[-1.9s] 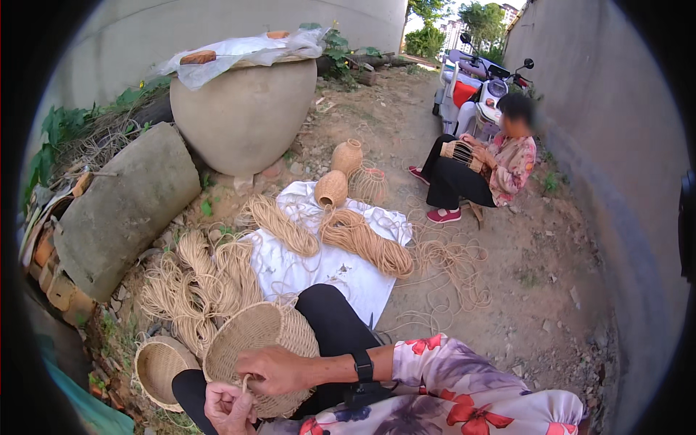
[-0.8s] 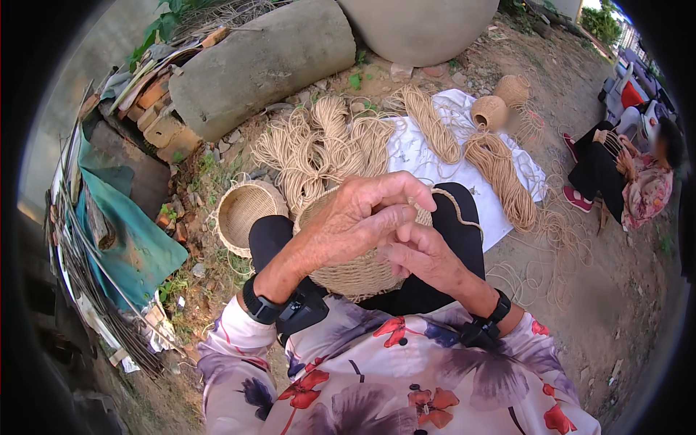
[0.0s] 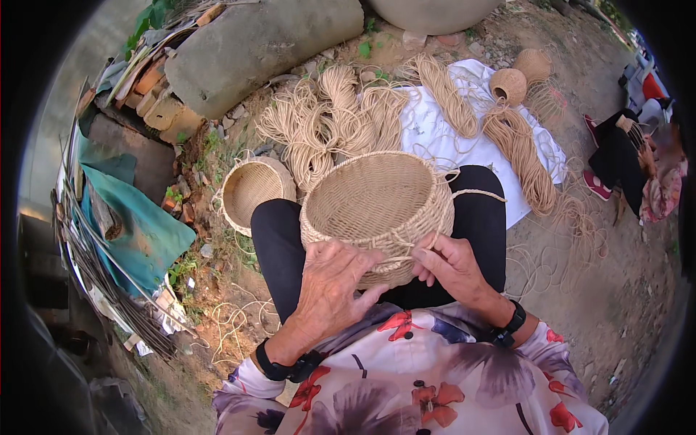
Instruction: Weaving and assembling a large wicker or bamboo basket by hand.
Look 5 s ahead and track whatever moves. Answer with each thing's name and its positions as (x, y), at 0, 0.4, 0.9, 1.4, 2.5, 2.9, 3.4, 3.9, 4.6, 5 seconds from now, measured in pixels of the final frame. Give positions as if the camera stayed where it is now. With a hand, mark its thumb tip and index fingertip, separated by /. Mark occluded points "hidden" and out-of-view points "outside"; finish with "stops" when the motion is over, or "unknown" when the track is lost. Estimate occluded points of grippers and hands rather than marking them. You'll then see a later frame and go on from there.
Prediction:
large woven basket: (375, 215) (371, 216) (368, 214) (367, 213) (371, 210) (373, 212) (373, 214) (376, 214) (364, 230) (368, 234)
tan weaving cord: (468, 192) (459, 206) (460, 221) (466, 227) (439, 212) (430, 204) (428, 207) (436, 200) (416, 139) (419, 136)
left hand: (380, 287)/(379, 259) (378, 292)/(374, 274) (382, 302)/(388, 280) (380, 299)/(385, 271) (390, 299)/(396, 280) (389, 299)/(395, 281) (375, 295)/(379, 279) (376, 271)/(386, 252) (366, 189)/(368, 180) (374, 195)/(373, 179)
right hand: (418, 253)/(413, 258) (419, 266)/(417, 271) (423, 276)/(425, 275) (424, 282)/(430, 278) (403, 269)/(412, 262) (413, 285)/(407, 278) (421, 282)/(415, 279) (406, 263)/(409, 260) (400, 187)/(392, 171) (400, 191)/(392, 178)

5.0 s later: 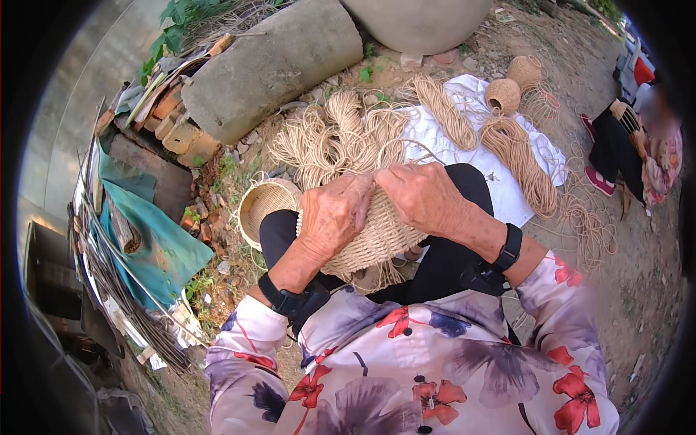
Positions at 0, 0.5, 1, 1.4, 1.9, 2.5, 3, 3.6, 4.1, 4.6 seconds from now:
large woven basket: (368, 228) (366, 226) (365, 195) (365, 192) (364, 191) (364, 193) (358, 194) (372, 191) stops
tan weaving cord: (405, 141) (409, 159) (408, 269) (417, 269) (417, 266) (486, 241) (454, 244) (453, 228) stops
left hand: (371, 195)/(369, 181) (345, 183)/(345, 197) (389, 284)/(376, 249) (398, 292)/(395, 266) (402, 286)/(394, 270) (396, 283)/(392, 266) (387, 278)/(382, 261) (398, 274)/(394, 256) stops
right hand: (392, 189)/(384, 178) (390, 189)/(387, 185) (427, 269)/(422, 264) (430, 273)/(432, 267) (434, 271)/(435, 269) (561, 198)/(560, 200) (550, 250)/(550, 253) (400, 271)/(395, 275) (408, 266)/(401, 267) (409, 263)/(402, 266)

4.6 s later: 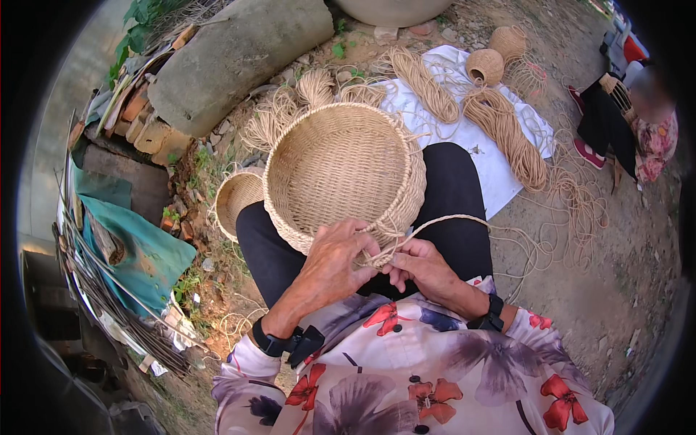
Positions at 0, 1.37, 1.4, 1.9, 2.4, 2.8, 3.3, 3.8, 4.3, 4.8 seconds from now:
large woven basket: (344, 178) (344, 178) (344, 178) (344, 179) (343, 190) stops
tan weaving cord: (440, 219) (441, 219) (441, 219) (443, 226) (445, 234) (420, 192) (416, 187) (423, 201) (430, 207) (431, 210)
left hand: (374, 272)/(371, 253) (383, 265)/(375, 251) (384, 265)/(375, 250) (383, 269)/(378, 253) (383, 277)/(378, 260) (378, 280)/(382, 255) (377, 272)/(382, 249) (377, 268)/(379, 256) (371, 261)/(372, 257) (370, 256)/(367, 247)
right hand: (391, 255)/(384, 258) (407, 245)/(394, 252) (407, 242)/(396, 252) (406, 240)/(396, 257) (405, 253)/(404, 270) (373, 237)/(385, 239) (365, 235)/(372, 231) (401, 264)/(401, 257) (410, 251)/(414, 255) (416, 263)/(419, 264)

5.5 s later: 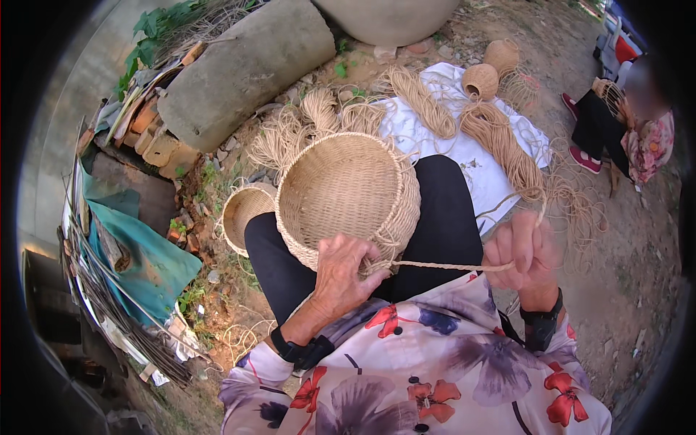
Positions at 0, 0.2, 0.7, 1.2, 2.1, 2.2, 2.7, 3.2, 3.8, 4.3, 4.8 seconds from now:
tan weaving cord: (451, 266) (455, 266) (446, 214) (409, 256) (414, 215) (419, 214) (421, 224) (426, 224) (428, 214) (434, 222) (436, 212)
left hand: (382, 275)/(377, 256) (390, 273)/(389, 248) (388, 279)/(391, 263) (388, 277)/(388, 263) (370, 256)/(362, 257) (374, 258)/(363, 256) (372, 260)/(364, 255) (387, 234)/(383, 226) (384, 254)/(389, 246) (380, 255)/(396, 246) (392, 265)/(398, 254)
right hand: (540, 226)/(520, 260) (557, 247)/(536, 276) (500, 209)/(509, 222) (418, 261)/(423, 258) (414, 264)/(416, 269) (401, 260)/(394, 259) (398, 260)/(389, 255) (390, 255)/(394, 256) (395, 255)/(396, 253) (391, 269)/(387, 265) (412, 266)/(417, 275)

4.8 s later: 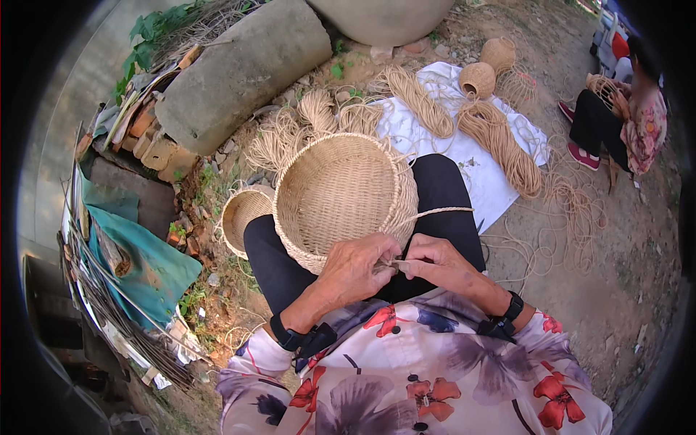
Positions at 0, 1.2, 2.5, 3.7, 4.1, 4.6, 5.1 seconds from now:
tan weaving cord: (433, 211) (417, 206) (416, 235) (420, 224) (264, 269) (257, 296) (289, 303)
left hand: (390, 265)/(395, 254) (374, 261)/(358, 257) (356, 269)/(348, 263) (349, 267)/(337, 256) (215, 290)/(210, 281) (183, 317)/(181, 315) (236, 300)/(229, 303)
right hand: (409, 266)/(414, 275) (393, 260)/(383, 255) (378, 279)/(361, 268) (395, 243)/(396, 247) (478, 189)/(454, 181) (423, 243)/(423, 233) (399, 270)/(389, 251)

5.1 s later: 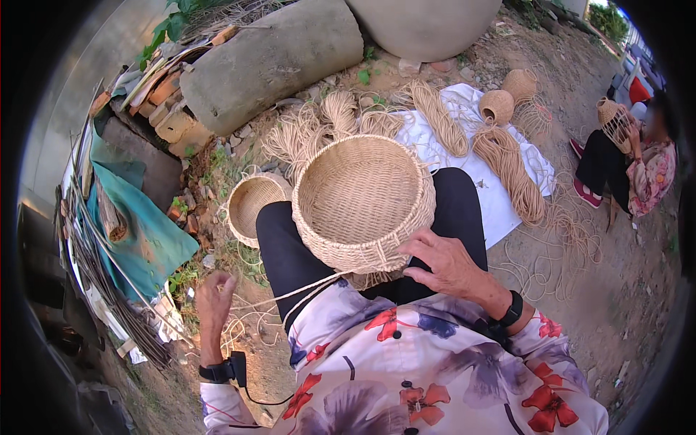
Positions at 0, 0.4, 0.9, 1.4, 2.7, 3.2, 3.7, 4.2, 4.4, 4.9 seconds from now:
tan weaving cord: (288, 295) (286, 287) (289, 293) (292, 296) (297, 303) (300, 297) stops
left hand: (235, 284)/(227, 286) (364, 282)/(362, 275) (366, 286)/(361, 285) (361, 280)/(355, 282) (372, 275)/(372, 267) (368, 278)/(383, 270) (380, 280)/(383, 271) (381, 274)/(381, 268) (381, 275)/(378, 268) (385, 281)/(379, 264)
right hand: (411, 271)/(405, 251) (406, 270)/(396, 251) (405, 267)/(407, 261) (404, 275)/(402, 277) (392, 267)/(386, 265) (395, 273)/(391, 274) stops

